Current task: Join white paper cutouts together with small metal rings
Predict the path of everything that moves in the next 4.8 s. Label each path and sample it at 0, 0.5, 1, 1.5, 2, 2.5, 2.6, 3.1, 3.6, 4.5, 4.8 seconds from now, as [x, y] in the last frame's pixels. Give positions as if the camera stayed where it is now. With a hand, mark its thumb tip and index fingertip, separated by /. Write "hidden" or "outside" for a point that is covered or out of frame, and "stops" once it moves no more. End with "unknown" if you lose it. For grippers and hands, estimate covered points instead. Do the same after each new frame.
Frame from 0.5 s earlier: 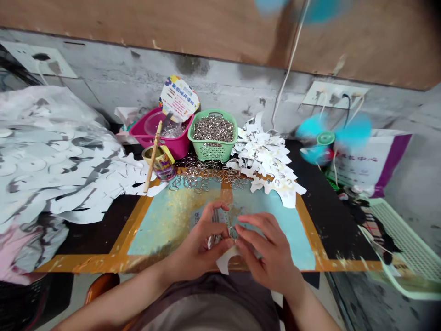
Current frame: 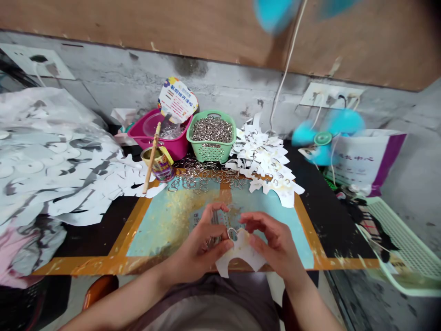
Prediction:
white paper cutout with metal rings: [240, 249] [242, 251] [237, 248] [239, 238] [242, 238] [237, 244] [238, 245] [243, 247] [239, 245] [238, 248] [240, 251]
left hand: [232, 241]/[227, 252] [234, 246]/[230, 253] [230, 242]/[226, 249] [237, 244]/[222, 220] [216, 239]/[222, 217] [216, 239]/[221, 232] [226, 238]/[228, 236] [236, 236]/[236, 239] [227, 232]/[237, 226] [229, 242]/[239, 240] [236, 241]/[243, 244]
right hand: [249, 234]/[245, 219] [247, 231]/[250, 205] [244, 238]/[239, 238] [245, 217]/[244, 201] [253, 223]/[250, 211] [261, 245]/[253, 228] [256, 250]/[246, 232] [254, 251]/[248, 229] [253, 252]/[248, 229] [250, 256]/[237, 243] [250, 257]/[237, 242]

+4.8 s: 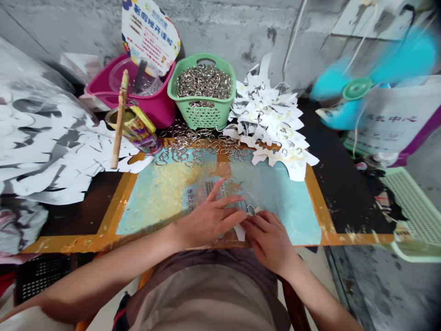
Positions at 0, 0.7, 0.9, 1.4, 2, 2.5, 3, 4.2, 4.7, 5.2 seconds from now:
left hand: [234, 220]/[242, 223] [235, 218]/[241, 221] [234, 225]/[243, 220] [222, 209]/[226, 203] [223, 193]/[223, 199] [237, 217]/[246, 216] [238, 216]/[234, 222] [220, 240]/[239, 220] [226, 226]/[240, 213] [236, 222]/[235, 226]
right hand: [250, 234]/[236, 219] [255, 227]/[249, 213] [263, 225]/[259, 207] [252, 231]/[241, 214] [251, 230]/[242, 212] [251, 229]/[244, 210] [251, 228]/[246, 206] [247, 237]/[236, 225] [243, 229]/[241, 225] [245, 224]/[243, 227]

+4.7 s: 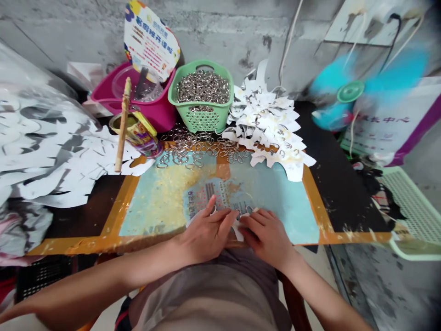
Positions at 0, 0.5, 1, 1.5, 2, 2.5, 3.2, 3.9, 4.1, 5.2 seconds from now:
white paper cutout with metal rings: [237, 227] [240, 230] [241, 228] [236, 230] [228, 242] [235, 285] [228, 233] stops
left hand: [226, 226]/[239, 214] [235, 222]/[235, 226] [233, 243]/[237, 227] [226, 234]/[230, 231] [214, 246]/[222, 232] [231, 260]/[224, 264] [211, 220]/[220, 213] [220, 226]/[223, 224] [225, 229]/[226, 227] [218, 222]/[227, 225]
right hand: [243, 229]/[240, 225] [244, 224]/[243, 227] [254, 225]/[247, 217] [244, 220]/[242, 219] [240, 236]/[240, 234] [239, 275]/[246, 279] [242, 230]/[239, 212] [235, 236]/[227, 218] [235, 235]/[227, 216] [231, 238]/[223, 227]

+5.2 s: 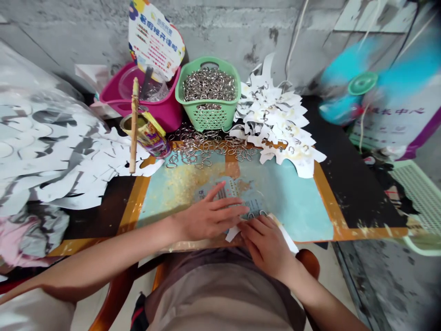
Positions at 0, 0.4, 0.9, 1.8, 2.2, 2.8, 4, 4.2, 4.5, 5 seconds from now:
white paper cutout with metal rings: [240, 229] [239, 228] [239, 227] [238, 228] [238, 230] [237, 228] [238, 247] [241, 274] [239, 244] [236, 246]
left hand: [231, 220]/[240, 222] [227, 223]/[234, 224] [224, 235]/[231, 227] [238, 234]/[235, 224] [236, 232]/[233, 226] [223, 242]/[234, 227] [235, 240]/[233, 237] [241, 269]/[229, 265] [213, 228]/[226, 231] unknown
right hand: [245, 235]/[236, 225] [249, 232]/[240, 222] [249, 234]/[241, 218] [240, 230]/[239, 226] [245, 226]/[240, 229] [248, 220]/[245, 213] [240, 240]/[244, 242] [247, 266]/[259, 275] [254, 243]/[258, 253] [244, 240]/[250, 246]

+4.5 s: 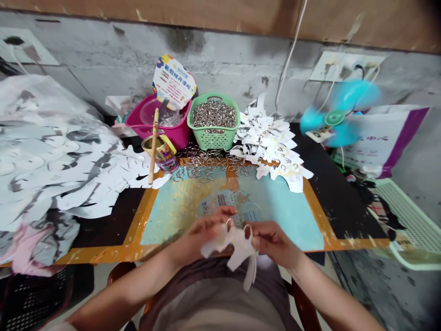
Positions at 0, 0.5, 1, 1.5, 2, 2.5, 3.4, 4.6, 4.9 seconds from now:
white paper cutout with metal rings: [240, 246] [238, 247] [233, 248] [237, 238] [238, 241] [238, 251] [235, 236] [231, 226] [230, 231]
right hand: [252, 242]/[256, 255] [244, 240]/[249, 249] [240, 227]/[240, 242] [235, 226]/[243, 235] [236, 235]/[247, 245] [251, 241]/[241, 250] [262, 193]/[259, 212] [242, 222]/[248, 236] [241, 228]/[245, 242]

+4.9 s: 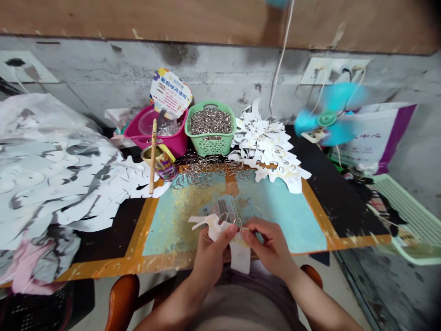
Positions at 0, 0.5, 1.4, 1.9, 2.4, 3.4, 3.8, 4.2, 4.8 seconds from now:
white paper cutout with metal rings: [232, 235] [233, 235] [235, 234] [233, 233] [234, 239] [263, 229] [264, 227] [269, 228] [313, 157]
left hand: [237, 227]/[231, 232] [243, 232]/[235, 235] [243, 227]/[235, 234] [235, 223]/[231, 231] [236, 225]/[230, 238] [243, 230]/[249, 225] [253, 256]/[256, 237] [235, 236]/[243, 230] [220, 234]/[229, 229]
right hand: [244, 232]/[248, 245] [251, 224]/[247, 230] [248, 222]/[254, 237] [243, 228]/[245, 228] [244, 244]/[241, 247] [266, 211]/[241, 202] [280, 201]/[255, 184] [287, 201]/[261, 182] [308, 129]/[303, 119]

